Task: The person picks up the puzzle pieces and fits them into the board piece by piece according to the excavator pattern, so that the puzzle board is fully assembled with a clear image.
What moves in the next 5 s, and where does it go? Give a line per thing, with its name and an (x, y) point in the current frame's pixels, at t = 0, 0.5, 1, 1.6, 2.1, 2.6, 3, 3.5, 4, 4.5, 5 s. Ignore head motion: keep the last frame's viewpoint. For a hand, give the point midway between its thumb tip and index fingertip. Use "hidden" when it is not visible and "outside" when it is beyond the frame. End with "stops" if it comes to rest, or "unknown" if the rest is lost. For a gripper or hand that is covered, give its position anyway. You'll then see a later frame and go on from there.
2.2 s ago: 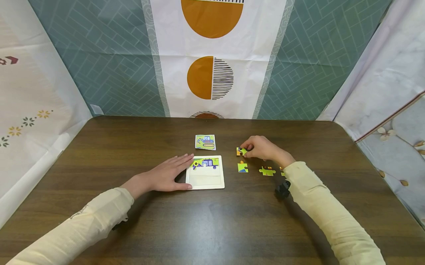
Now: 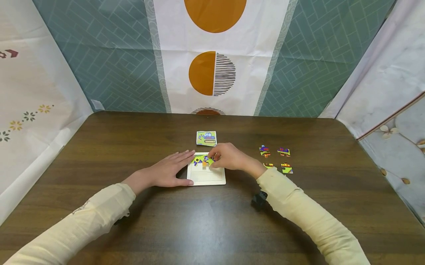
green and orange puzzle piece: (209, 162) (200, 167) stops
right hand: (207, 163) (200, 168) (196, 168) (195, 169) (197, 169) (197, 169) (198, 167) (206, 160) (223, 154) (239, 149) (258, 144)

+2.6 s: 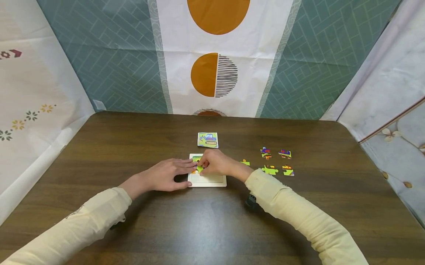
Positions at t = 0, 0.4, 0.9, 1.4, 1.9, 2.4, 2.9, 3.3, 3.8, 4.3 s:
right hand: (198, 170) (200, 168) (207, 161) (224, 155) (241, 150) (259, 146) (266, 151) stops

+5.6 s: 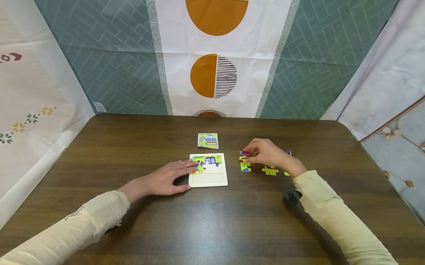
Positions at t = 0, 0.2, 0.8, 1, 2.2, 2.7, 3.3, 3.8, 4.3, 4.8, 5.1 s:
purple, red and green puzzle piece: (245, 156) (241, 157) (230, 159) (225, 160) (209, 167) stops
right hand: (244, 157) (239, 157) (228, 160) (223, 161) (206, 168) stops

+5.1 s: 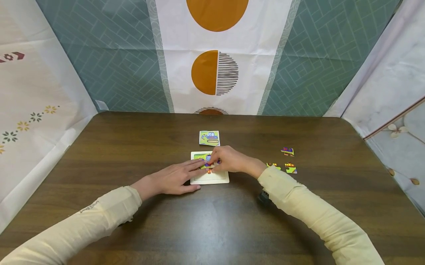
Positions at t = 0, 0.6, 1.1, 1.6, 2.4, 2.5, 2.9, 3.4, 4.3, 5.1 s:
right hand: (208, 168) (210, 167) (210, 167) (211, 165) (234, 151) (239, 149) (257, 141) (280, 142) (289, 151) (289, 154)

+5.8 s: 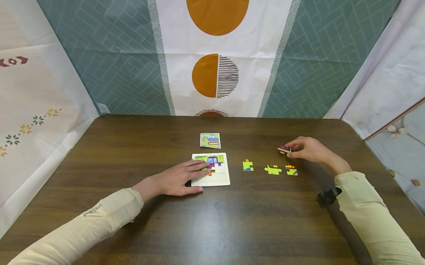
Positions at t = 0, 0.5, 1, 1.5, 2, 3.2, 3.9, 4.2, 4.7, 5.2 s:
purple puzzle piece with striped track: (284, 150) (277, 151) (266, 152) (256, 155) (246, 154) (227, 160) (219, 167) stops
right hand: (285, 152) (277, 153) (267, 155) (257, 157) (247, 156) (228, 162) (220, 168) stops

